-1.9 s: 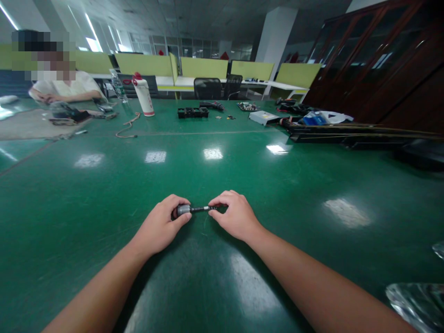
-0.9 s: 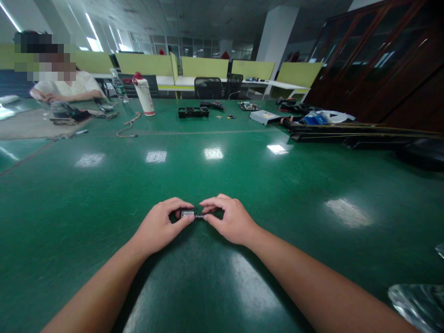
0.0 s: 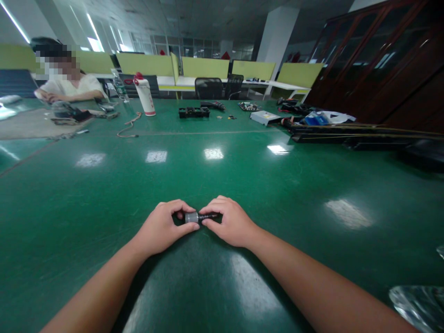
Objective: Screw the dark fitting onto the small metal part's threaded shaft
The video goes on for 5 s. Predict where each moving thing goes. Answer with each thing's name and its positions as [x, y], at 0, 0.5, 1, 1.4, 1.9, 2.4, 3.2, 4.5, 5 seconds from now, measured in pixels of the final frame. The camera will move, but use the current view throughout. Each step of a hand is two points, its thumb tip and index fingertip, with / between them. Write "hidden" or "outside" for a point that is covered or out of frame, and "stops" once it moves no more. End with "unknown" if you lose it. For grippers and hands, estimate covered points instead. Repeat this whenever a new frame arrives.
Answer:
dark ridged fitting: [205, 216] [206, 216] [205, 215] [207, 213] [221, 205] [203, 215] [204, 217] [206, 215] [205, 213]
right hand: [204, 221]/[199, 217] [204, 222]/[200, 218] [207, 218]/[204, 216] [211, 215]/[206, 212] [219, 209]/[214, 206] [207, 218]/[200, 208] [208, 221]/[199, 211] [209, 220]/[201, 215] [206, 218]/[201, 214]

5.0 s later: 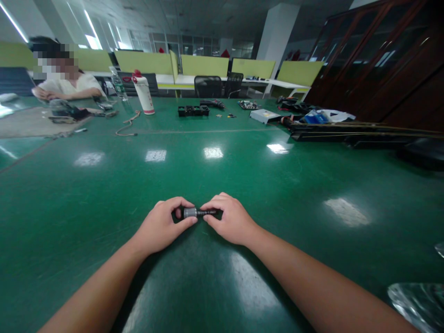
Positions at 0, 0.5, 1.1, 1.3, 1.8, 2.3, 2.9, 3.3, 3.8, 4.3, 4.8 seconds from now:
dark ridged fitting: [205, 212] [205, 211] [205, 212] [206, 211] [210, 210] [220, 206] [206, 212] stops
right hand: [206, 217]/[200, 213] [206, 216]/[201, 212] [208, 216]/[202, 213] [208, 215]/[203, 212] [214, 213]/[208, 210] [219, 209]/[215, 208] [210, 215]/[204, 206] [205, 218]/[199, 205] [205, 218]/[199, 207] [203, 219]/[199, 215] [203, 220]/[200, 216]

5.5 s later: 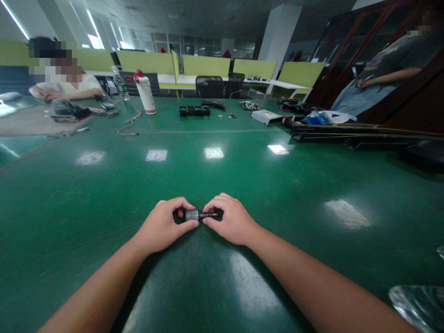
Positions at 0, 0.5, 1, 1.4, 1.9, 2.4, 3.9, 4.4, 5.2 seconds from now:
dark ridged fitting: [207, 215] [208, 214] [209, 212] [211, 211] [220, 207] [204, 214] stops
right hand: [206, 220]/[204, 216] [208, 219]/[206, 216] [210, 216]/[208, 214] [212, 214]/[210, 212] [217, 210]/[215, 207] [208, 217]/[201, 210] [202, 223]/[198, 218] [202, 225]/[200, 219] [208, 222]/[204, 218]

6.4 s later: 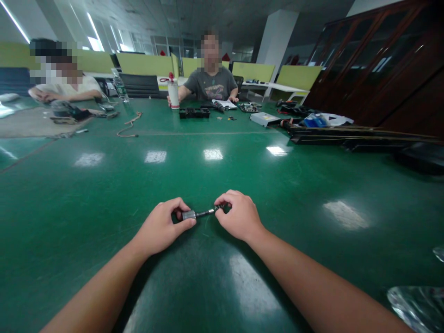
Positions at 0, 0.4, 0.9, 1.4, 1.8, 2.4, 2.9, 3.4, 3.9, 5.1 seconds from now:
dark ridged fitting: [221, 206] [205, 217] [204, 218] [205, 217] [204, 216] [205, 216] [205, 214] [207, 212] [220, 205] [205, 217]
right hand: [219, 209]/[215, 208] [206, 220]/[200, 207] [205, 220]/[199, 209] [204, 220]/[199, 211] [204, 221]/[200, 213] [205, 220]/[202, 218] [208, 218]/[202, 215] [210, 215]/[204, 213] [220, 208]/[213, 206] [204, 220]/[199, 210]

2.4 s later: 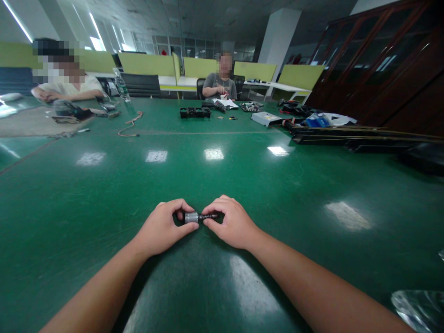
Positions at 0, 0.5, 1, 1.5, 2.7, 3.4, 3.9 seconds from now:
dark ridged fitting: [206, 216] [206, 215] [208, 213] [221, 205] [206, 217] stops
right hand: [206, 220]/[203, 218] [208, 218]/[203, 215] [211, 215]/[205, 213] [221, 209]/[214, 207] [205, 220]/[200, 210] [205, 222]/[200, 218] [207, 221]/[203, 218]

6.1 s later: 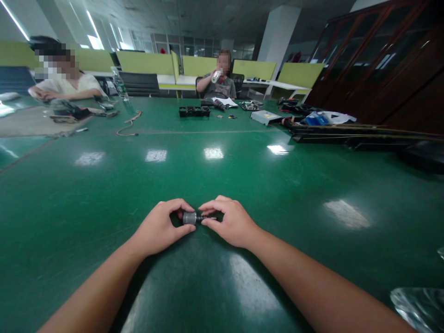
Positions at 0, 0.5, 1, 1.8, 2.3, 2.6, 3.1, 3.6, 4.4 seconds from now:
dark ridged fitting: [203, 218] [204, 216] [205, 216] [205, 215] [205, 216] [205, 216] [205, 214] [221, 207] [202, 218]
right hand: [205, 221]/[198, 212] [205, 221]/[199, 213] [205, 220]/[200, 213] [205, 221]/[200, 214] [205, 221]/[200, 215] [205, 221]/[200, 215] [207, 219]/[201, 215] [217, 212]/[213, 210] [207, 219]/[200, 212]

